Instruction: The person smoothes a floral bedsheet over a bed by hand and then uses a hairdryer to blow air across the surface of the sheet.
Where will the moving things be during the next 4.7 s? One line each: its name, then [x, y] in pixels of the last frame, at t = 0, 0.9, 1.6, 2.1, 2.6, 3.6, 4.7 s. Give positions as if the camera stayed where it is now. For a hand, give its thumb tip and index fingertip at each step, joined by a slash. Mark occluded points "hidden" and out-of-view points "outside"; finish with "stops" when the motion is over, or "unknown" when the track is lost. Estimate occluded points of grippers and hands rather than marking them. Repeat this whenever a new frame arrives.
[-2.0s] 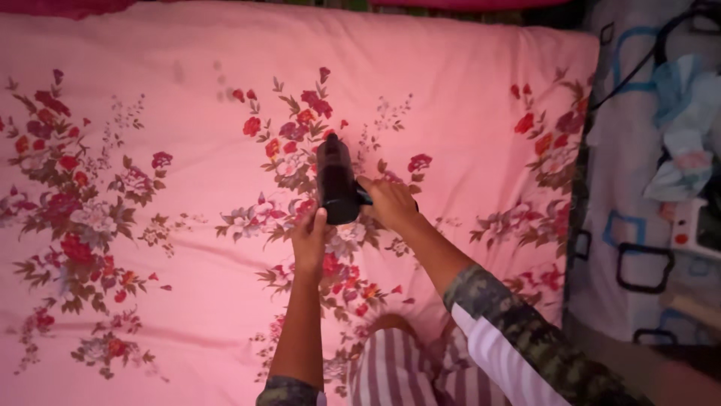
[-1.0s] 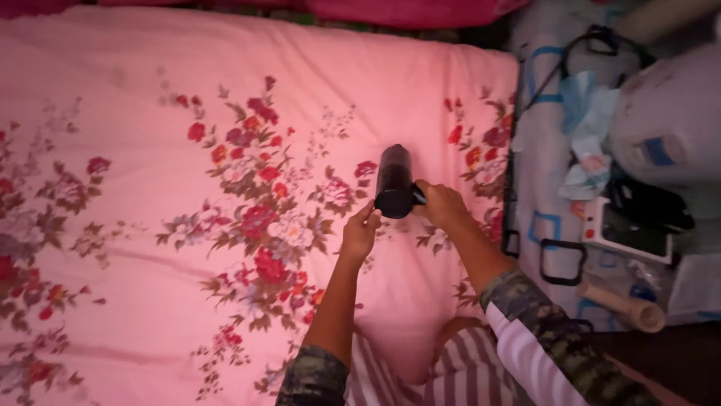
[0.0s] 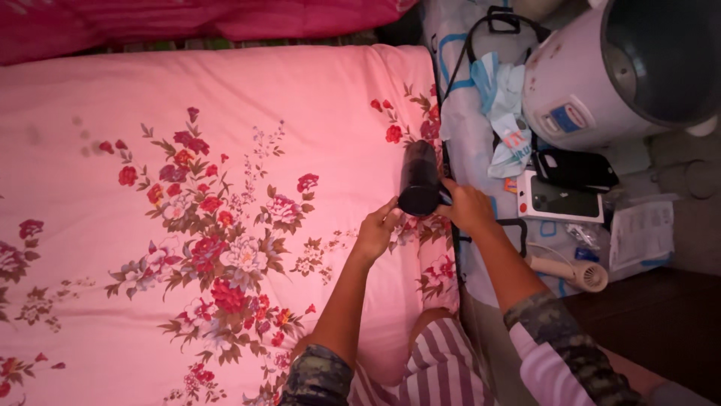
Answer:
black hairdryer-shaped handheld device: [420, 180] [452, 200] [314, 189] [390, 169] [414, 164] [436, 155] [250, 231]
left hand: [397, 211]/[396, 198] [416, 211]/[419, 200] [290, 219]/[294, 211] [338, 213]/[342, 208] [347, 211]/[351, 206] [358, 203]/[362, 198] [226, 248]/[232, 237]
right hand: [436, 210]/[444, 180] [465, 235]/[478, 203] [339, 211]/[335, 185] [409, 196]/[412, 169] [435, 190]/[438, 162] [463, 180]/[463, 153] [273, 259]/[277, 228]

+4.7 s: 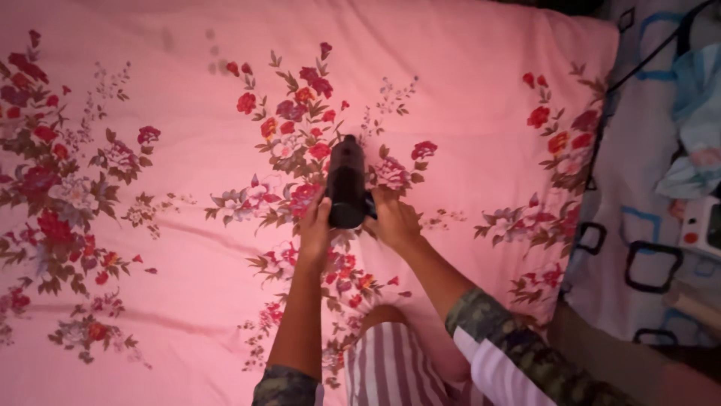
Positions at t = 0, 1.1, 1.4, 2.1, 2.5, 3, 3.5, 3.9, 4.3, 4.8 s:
black hairdryer-shaped handheld device: [347, 186] [433, 186] [446, 185] [513, 189] [525, 202] [475, 216] [369, 197] [422, 195] [453, 197] [490, 197]
left hand: [325, 199]/[326, 188] [434, 191]/[417, 178] [450, 193]/[433, 178] [517, 200]/[496, 184] [524, 223]/[503, 201] [470, 244]/[448, 216] [357, 213]/[346, 199] [415, 204]/[405, 191] [450, 204]/[433, 194] [486, 204]/[468, 193]
right hand: [364, 220]/[374, 190] [439, 227]/[455, 207] [452, 222]/[470, 204] [510, 228]/[527, 206] [521, 246]/[547, 217] [481, 258]/[499, 225] [386, 232]/[391, 195] [433, 230]/[442, 199] [465, 231]/[474, 200] [502, 233]/[510, 202]

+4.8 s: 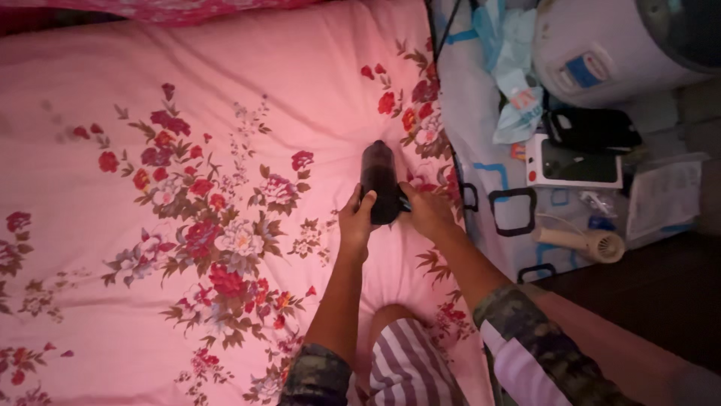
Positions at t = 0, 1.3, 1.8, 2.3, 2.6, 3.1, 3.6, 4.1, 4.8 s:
black hairdryer-shaped handheld device: [380, 184] [448, 204] [380, 225] [333, 226] [362, 210] [389, 201] [420, 208] [442, 228] [458, 291]
left hand: [371, 192]/[362, 185] [437, 220]/[427, 198] [370, 251]/[360, 230] [323, 243]/[314, 230] [355, 224]/[347, 213] [382, 211]/[372, 202] [412, 221]/[402, 206] [434, 248]/[422, 230] [419, 300]/[423, 281]
right hand: [401, 213]/[401, 183] [453, 245]/[470, 207] [400, 267]/[405, 226] [353, 257]/[354, 224] [384, 241]/[386, 205] [407, 234]/[411, 200] [435, 246]/[443, 206] [454, 268]/[465, 231] [469, 336]/[487, 306]

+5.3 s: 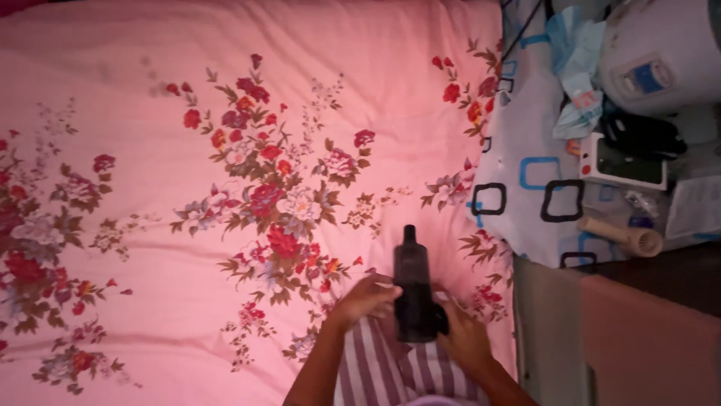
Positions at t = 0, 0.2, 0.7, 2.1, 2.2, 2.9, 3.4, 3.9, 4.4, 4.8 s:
black hairdryer-shaped handheld device: [413, 292] [373, 264] [367, 165] [386, 154] [381, 130] [385, 208] [410, 214] [393, 123] [396, 176] [398, 220]
left hand: [397, 290]/[392, 285] [349, 275]/[350, 264] [319, 248]/[324, 240] [339, 242]/[344, 237] [337, 238]/[341, 232] [351, 247]/[356, 243] [354, 241]/[358, 239] [345, 221]/[349, 219] [355, 234]/[360, 234] [360, 243]/[365, 242]
right hand: [439, 334]/[441, 302] [392, 299]/[399, 274] [356, 186]/[361, 187] [376, 179]/[385, 176] [369, 153]/[376, 152] [377, 231]/[385, 223] [404, 239]/[406, 241] [383, 143]/[392, 141] [387, 198]/[395, 193] [394, 245]/[400, 240]

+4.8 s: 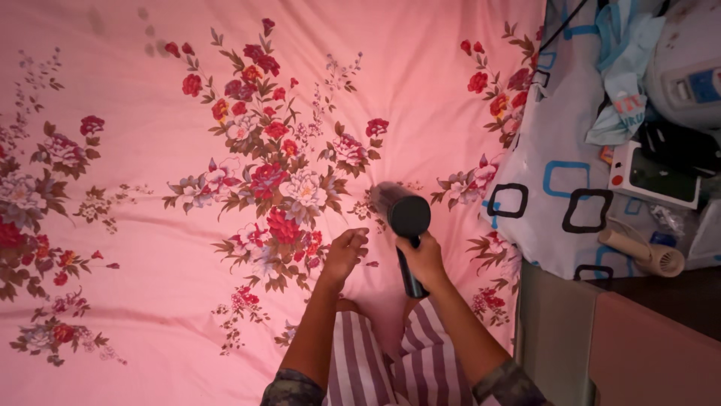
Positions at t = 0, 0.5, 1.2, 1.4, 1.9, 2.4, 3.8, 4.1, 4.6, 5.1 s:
black hairdryer-shaped handheld device: [404, 213] [436, 207] [417, 135] [415, 165] [419, 224] [442, 125] [444, 230] [453, 235] [449, 126] [438, 188]
left hand: [363, 234]/[368, 233] [362, 225]/[367, 224] [368, 209]/[373, 208] [371, 216]/[374, 214] [371, 224]/[377, 221] [370, 204]/[374, 204] [375, 222]/[379, 223] [378, 218]/[382, 218] [371, 213]/[374, 214] [380, 215]/[383, 215]
right hand: [399, 239]/[404, 234] [427, 237]/[427, 236] [407, 158]/[414, 152] [406, 188]/[412, 179] [413, 250]/[421, 242] [426, 151]/[433, 145] [438, 257]/[441, 255] [445, 264]/[447, 265] [434, 144]/[443, 141] [429, 208]/[438, 200]

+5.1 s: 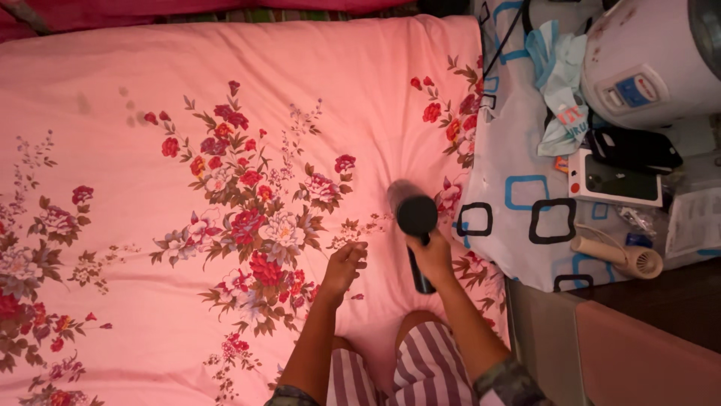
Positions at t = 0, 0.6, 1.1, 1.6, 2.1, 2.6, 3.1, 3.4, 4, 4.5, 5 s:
black hairdryer-shaped handheld device: [415, 214] [427, 251] [443, 226] [429, 166] [436, 225] [438, 236] [427, 248] [426, 246] [451, 270] [481, 329] [332, 301]
left hand: [361, 248]/[366, 247] [362, 252]/[368, 251] [359, 249]/[364, 250] [309, 255]/[312, 252] [315, 266]/[320, 263] [316, 272]/[320, 269] [322, 271]/[326, 267] [325, 262]/[330, 256] [338, 284]/[341, 276] [289, 321]/[296, 319] [317, 324]/[328, 315]
right hand: [408, 235]/[417, 226] [420, 278]/[426, 271] [436, 257]/[444, 245] [420, 185]/[430, 184] [426, 246]/[435, 236] [430, 259]/[440, 249] [422, 273]/[438, 262] [427, 270]/[443, 259] [460, 303]/[479, 268] [483, 363]/[509, 344] [354, 354]/[368, 316]

